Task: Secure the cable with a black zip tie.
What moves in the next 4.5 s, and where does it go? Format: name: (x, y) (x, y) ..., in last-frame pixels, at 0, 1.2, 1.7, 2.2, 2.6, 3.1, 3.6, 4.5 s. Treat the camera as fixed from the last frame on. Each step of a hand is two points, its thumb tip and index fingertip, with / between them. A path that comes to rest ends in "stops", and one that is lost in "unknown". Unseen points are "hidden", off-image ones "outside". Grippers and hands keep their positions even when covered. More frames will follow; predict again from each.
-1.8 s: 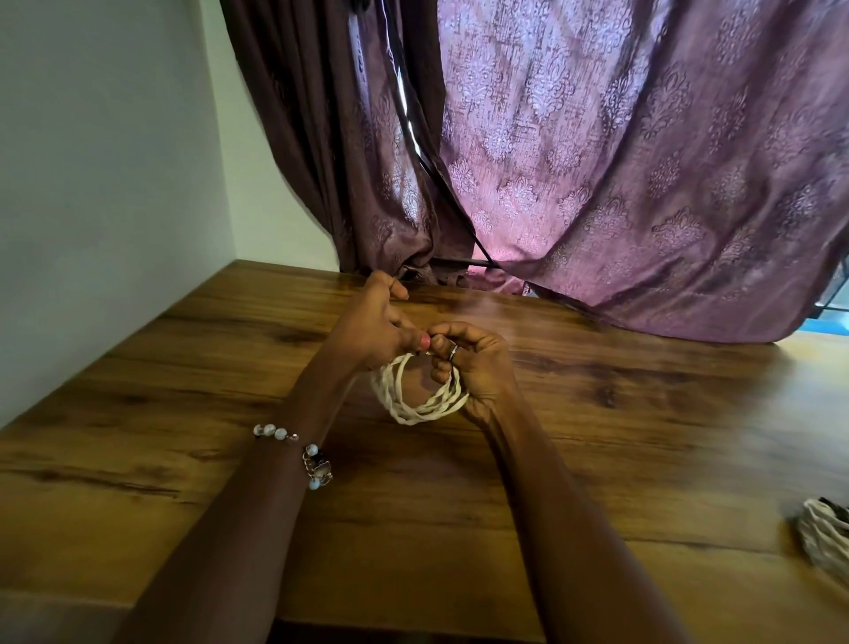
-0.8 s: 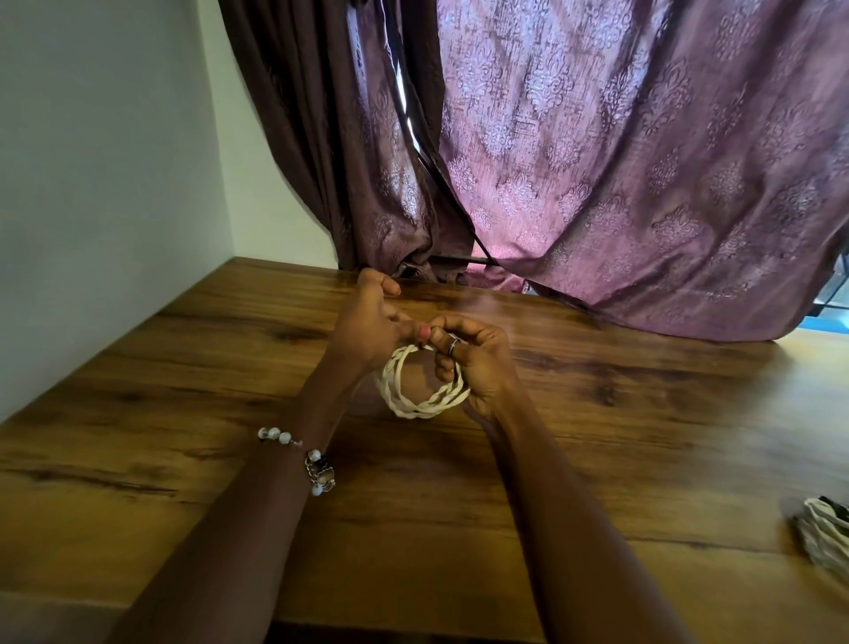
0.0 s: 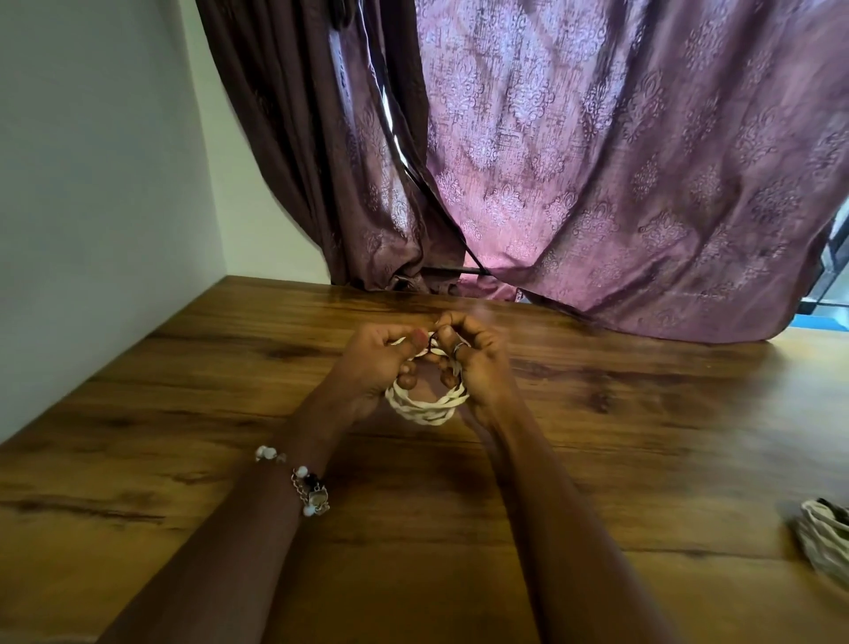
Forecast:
coiled cream twisted cable: (426, 385) (414, 369) (426, 368) stops
black zip tie: (431, 341) (411, 320) (425, 319) (432, 322) (431, 324) (433, 323) (432, 324) (426, 326)
left hand: (427, 332)/(437, 337) (404, 311)/(406, 310) (417, 313)/(417, 310) (422, 317)/(423, 313) (421, 316)/(424, 312) (424, 316)/(426, 314) (424, 314)/(428, 315) (416, 310)/(419, 316)
right hand: (441, 329)/(437, 329) (417, 339)/(415, 323) (430, 336)/(425, 329) (435, 338)/(430, 332) (442, 342)/(431, 338) (438, 338)/(431, 333) (431, 328)/(430, 332) (430, 334)/(430, 332)

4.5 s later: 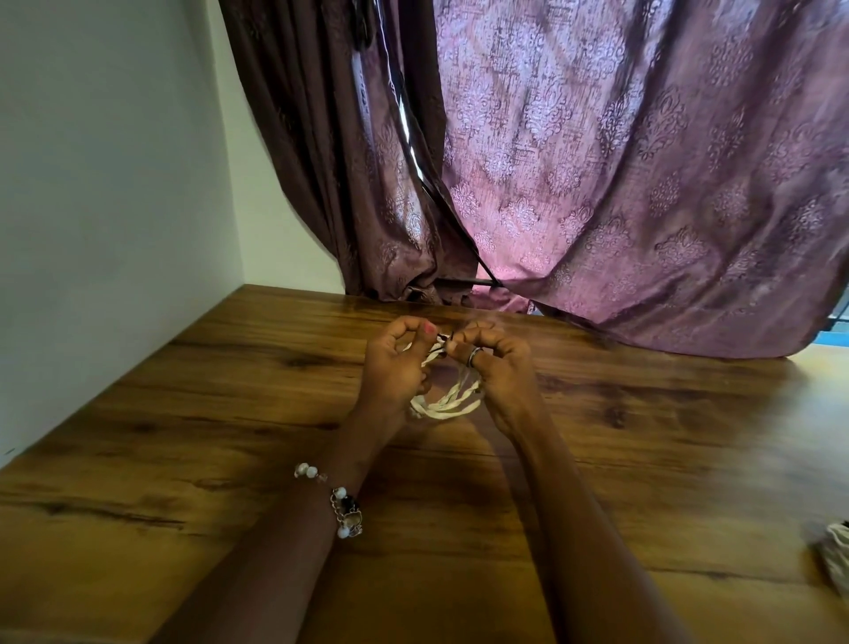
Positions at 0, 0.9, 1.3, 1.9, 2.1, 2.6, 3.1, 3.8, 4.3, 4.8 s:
black zip tie: (443, 339) (444, 343) (443, 342) (445, 344) (445, 344) (445, 344) (445, 345) (443, 341) (453, 348) (464, 339)
left hand: (433, 323)/(436, 328) (437, 329)/(443, 336) (435, 330)/(443, 336) (434, 331)/(443, 336) (436, 329)/(444, 337) (435, 331)/(447, 338) (436, 331)/(448, 338) (432, 327)/(441, 337) (445, 334)/(449, 340) (468, 345)/(455, 342)
right hand: (447, 347)/(447, 345) (451, 360)/(445, 350) (448, 358)/(445, 347) (449, 360)/(443, 350) (445, 360)/(444, 348) (454, 362)/(445, 356) (445, 358)/(446, 349) (447, 349)/(445, 338) (460, 339)/(454, 347) (468, 329)/(462, 336)

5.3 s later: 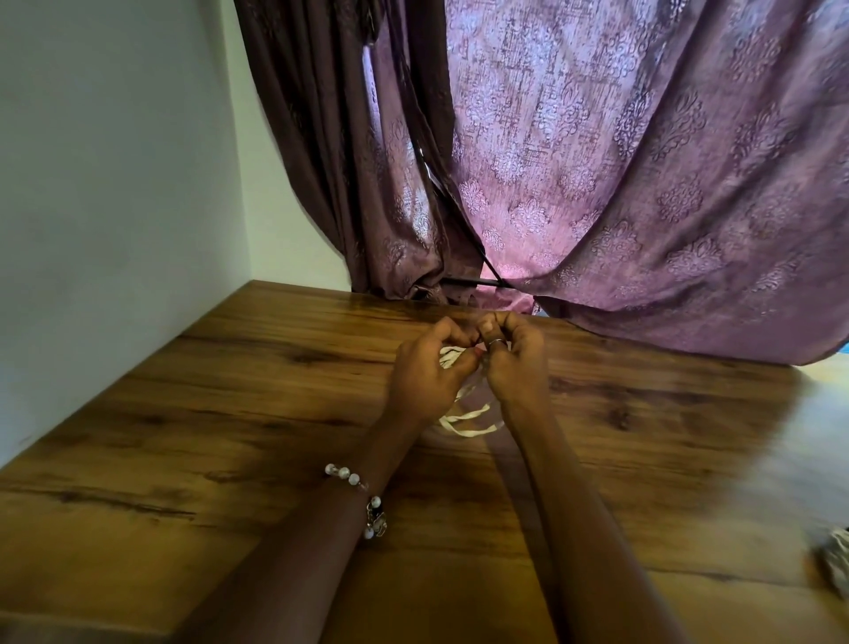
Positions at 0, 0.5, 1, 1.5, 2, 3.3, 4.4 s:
coiled cream twisted cable: (467, 392) (466, 388) (464, 389) (471, 389) (466, 377) (468, 367) (456, 381)
black zip tie: (478, 340) (468, 334) (474, 340) (489, 337) (480, 326) (487, 323) (481, 361)
left hand: (477, 348)/(467, 344) (477, 347)/(466, 344) (478, 352)/(473, 340) (490, 345)/(481, 347) (479, 328)/(473, 332) (487, 331)/(482, 322) (483, 371)/(481, 354)
right hand: (485, 327)/(476, 329) (472, 338)/(469, 328) (482, 332)/(473, 332) (500, 330)/(489, 327) (494, 326)/(486, 312) (490, 315)/(488, 306) (494, 367)/(492, 360)

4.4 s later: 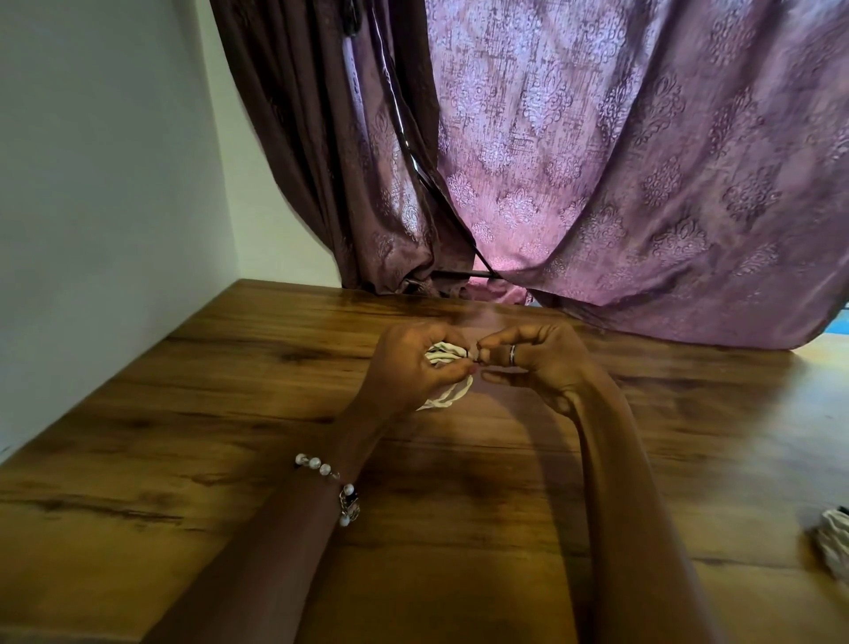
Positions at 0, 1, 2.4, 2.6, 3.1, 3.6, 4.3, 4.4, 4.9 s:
black zip tie: (471, 353) (466, 355) (461, 342) (461, 337) (465, 341) (466, 348) stops
left hand: (473, 363)/(470, 346) (469, 365)/(463, 347) (467, 352)/(459, 335) (465, 345)/(453, 332) (468, 346)/(459, 328) (471, 358)/(460, 339) stops
right hand: (484, 359)/(482, 352) (491, 364)/(478, 341) (475, 341)/(471, 338) (470, 327)/(469, 321) (474, 352)/(483, 312) (479, 355)/(488, 321) (476, 350)/(490, 317) (478, 351)/(490, 317) (478, 358)/(487, 323)

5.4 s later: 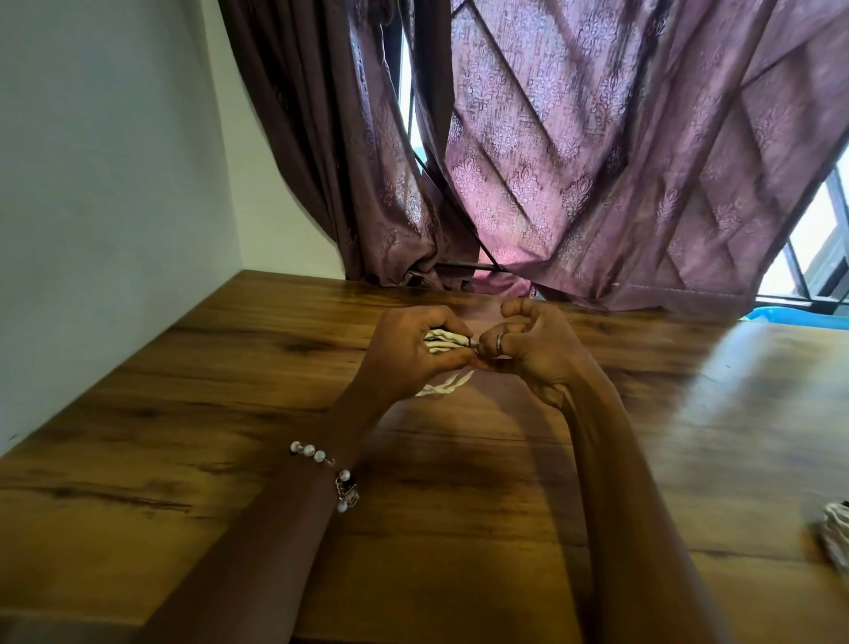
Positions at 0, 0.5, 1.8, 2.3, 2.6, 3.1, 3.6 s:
coiled cream twisted cable: (444, 363) (443, 361) (452, 354) (454, 340) (452, 319) (451, 317) (443, 317)
left hand: (479, 348)/(468, 330) (476, 345)/(465, 329) (468, 360)/(463, 335) (473, 349)/(468, 329) (478, 352)/(467, 326) (480, 359)/(466, 313) (466, 357)/(457, 310)
right hand: (480, 350)/(494, 313) (482, 346)/(497, 311) (477, 334)/(471, 318) (486, 328)/(503, 298) (491, 348)/(505, 306) (493, 361)/(499, 316) (485, 355)/(491, 313)

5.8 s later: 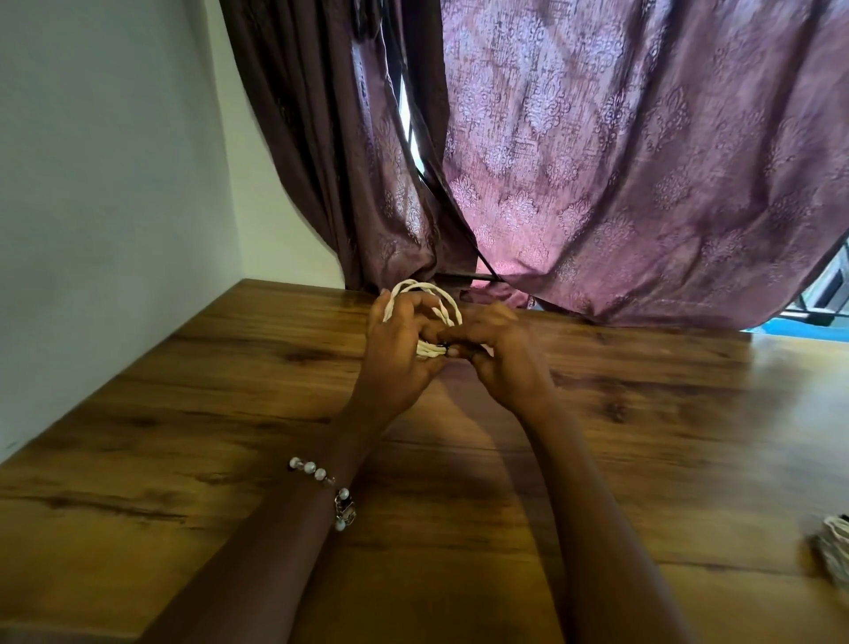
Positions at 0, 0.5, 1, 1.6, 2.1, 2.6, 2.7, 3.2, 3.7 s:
coiled cream twisted cable: hidden hidden (434, 339) (445, 390) (450, 387) (463, 382) (467, 384) (472, 382) (610, 435)
black zip tie: hidden hidden (455, 371) (468, 362) (469, 347) (473, 336) (474, 338) (469, 342) (615, 399)

